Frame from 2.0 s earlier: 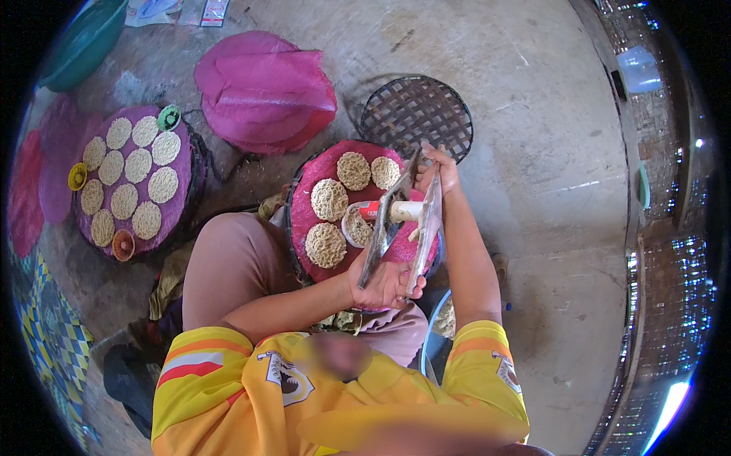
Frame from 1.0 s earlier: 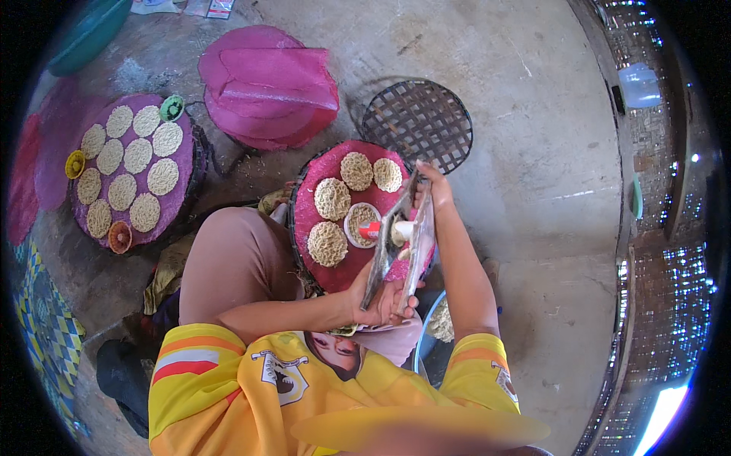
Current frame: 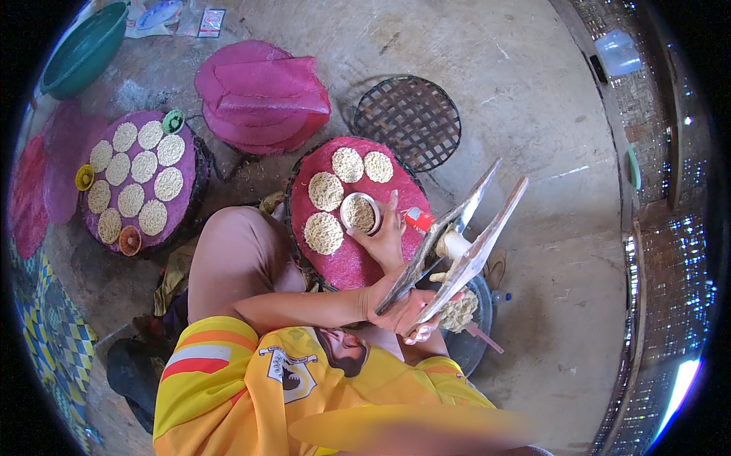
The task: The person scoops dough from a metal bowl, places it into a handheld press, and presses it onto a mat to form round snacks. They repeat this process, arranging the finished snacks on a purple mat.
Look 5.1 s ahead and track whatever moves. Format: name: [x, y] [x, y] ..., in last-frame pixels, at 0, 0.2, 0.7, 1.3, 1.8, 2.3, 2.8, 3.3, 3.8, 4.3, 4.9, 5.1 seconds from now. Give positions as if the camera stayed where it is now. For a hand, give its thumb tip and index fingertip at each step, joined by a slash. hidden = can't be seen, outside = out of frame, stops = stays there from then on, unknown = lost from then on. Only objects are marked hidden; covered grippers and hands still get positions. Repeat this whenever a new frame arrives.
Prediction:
press handle with red can barrel: [432, 237] [436, 246] [445, 277] [387, 278] [376, 267] [386, 249] [374, 254] [387, 252] [260, 132] [267, 143] [413, 314] [463, 321]
press handle with white plunger: [472, 256] [473, 270] [476, 305] [420, 287] [405, 265] [408, 247] [395, 253] [406, 249] [287, 129] [283, 141] [415, 332] [464, 339]
white ring mold: [361, 214] [361, 215] [363, 259] [356, 260] [356, 260] [356, 260] [356, 260] [356, 260] [357, 260] [394, 262] [322, 219] [322, 219]
left hand: [424, 266]/[463, 299] [427, 275]/[460, 312] [427, 295]/[455, 344] [400, 304]/[426, 335] [395, 293]/[407, 314] [399, 276]/[404, 296] [390, 289]/[390, 305] [397, 286]/[390, 301] [291, 192]/[296, 226] [293, 191]/[289, 232] [370, 310]/[372, 323] [315, 279]/[315, 275]
right hand: [349, 233]/[393, 193] [348, 234]/[391, 196] [354, 275]/[398, 235] [436, 205]/[424, 195] [393, 181]/[392, 195] [406, 159]/[406, 177] [388, 170]/[390, 182] [426, 161]/[421, 171] [336, 279]/[379, 237] [373, 276]/[418, 239] [493, 318]/[480, 293] [503, 329]/[503, 316]

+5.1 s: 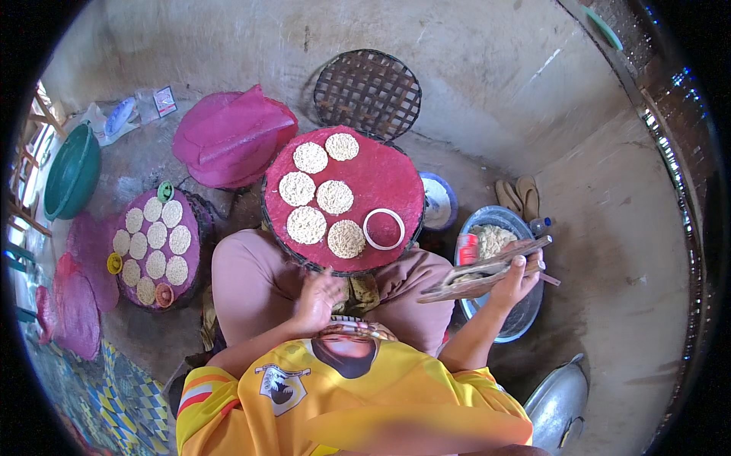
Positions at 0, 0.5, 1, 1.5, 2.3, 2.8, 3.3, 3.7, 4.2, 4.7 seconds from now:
press handle with red can barrel: [474, 262] [473, 261] [467, 257] [386, 217] [323, 219] [334, 174] [324, 140] [260, 144] [231, 163] [250, 160]
press handle with white plunger: [482, 283] [478, 279] [474, 275] [402, 231] [361, 211] [405, 213] [369, 229] [320, 235] [291, 255] [303, 257]
wooden-handled spatula: [486, 317] [486, 317] [486, 317] [486, 317] [486, 317] [486, 317] [486, 317] [466, 296] [471, 293] [472, 288]
left hand: [323, 271]/[328, 268] [268, 200]/[261, 198] [274, 128]/[258, 134] [380, 239]/[379, 221] [355, 236]/[361, 237] [342, 163]/[348, 157] [352, 141]/[354, 134] [269, 129]/[285, 129] [234, 151]/[254, 148] [255, 148]/[276, 144]
right hand: [521, 257]/[521, 242] [501, 254]/[507, 241] [487, 252]/[490, 241] [407, 205]/[414, 181] [390, 251]/[388, 246] [423, 226]/[395, 248] [419, 238]/[396, 245] [467, 301]/[472, 301] [473, 296]/[472, 297] [466, 279]/[466, 280]

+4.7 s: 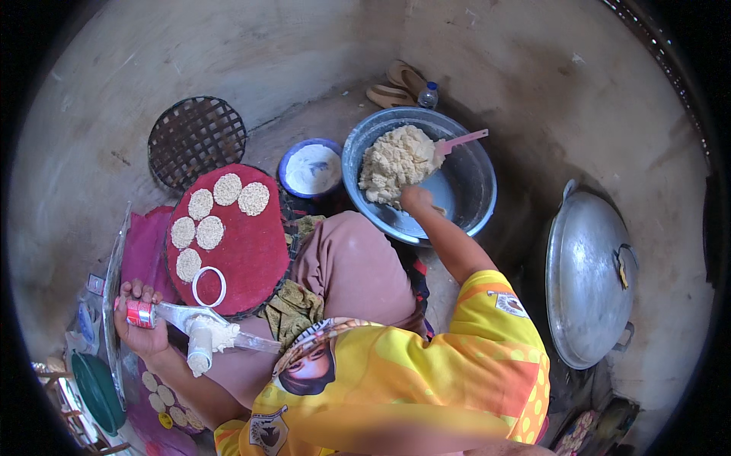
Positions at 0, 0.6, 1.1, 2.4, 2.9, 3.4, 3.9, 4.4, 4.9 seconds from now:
press handle with red can barrel: [123, 310] [123, 302] [149, 291] [171, 287] [178, 260] [184, 254] [179, 256] [178, 255] [174, 252]
press handle with white plunger: [209, 331] [200, 337] [217, 346] [198, 342] [196, 318] [202, 310] [201, 312] [201, 309] [198, 304]
wooden-handled spatula: [413, 203] [414, 163] [336, 205] [188, 284] [153, 277] [170, 257] [163, 248] [181, 247] [197, 250]
scoop of dough: hidden [386, 146] [301, 190] [163, 266] [149, 266] [161, 258] [151, 265] [156, 256] [159, 245]
left hand: [119, 301]/[127, 284] [137, 296]/[139, 266] [188, 310]/[174, 270] [171, 263]/[171, 242] [173, 257]/[163, 246] [183, 252]/[169, 240] [182, 255]/[171, 241] [170, 255]/[160, 242] [167, 245]/[155, 237]
right hand: [405, 198]/[407, 199] [422, 174]/[427, 183] [362, 208]/[364, 204] [240, 252]/[229, 241] [204, 241]/[197, 235] [209, 240]/[204, 232] [210, 239]/[199, 225] [216, 238]/[209, 231] [220, 246]/[210, 237]

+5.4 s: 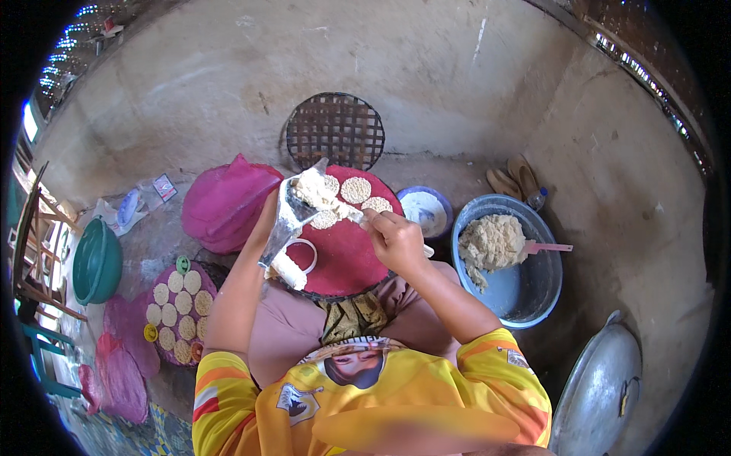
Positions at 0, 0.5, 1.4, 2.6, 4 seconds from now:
press handle with red can barrel: [292, 213] [200, 212] [147, 226] [123, 261] [134, 255]
press handle with white plunger: [286, 270] [256, 270] [200, 284] [182, 318] [189, 315]
wooden-handled spatula: [361, 218] [514, 261] [512, 278] [521, 292] [521, 292]
left hand: [307, 190]/[311, 182] [204, 215]/[223, 200] [149, 222]/[152, 219] [127, 261]/[133, 251] [138, 257]/[146, 247]
right hand: [369, 226]/[367, 214] [515, 257]/[516, 257] [512, 272]/[512, 274] [493, 289]/[493, 288] [466, 314]/[465, 305]

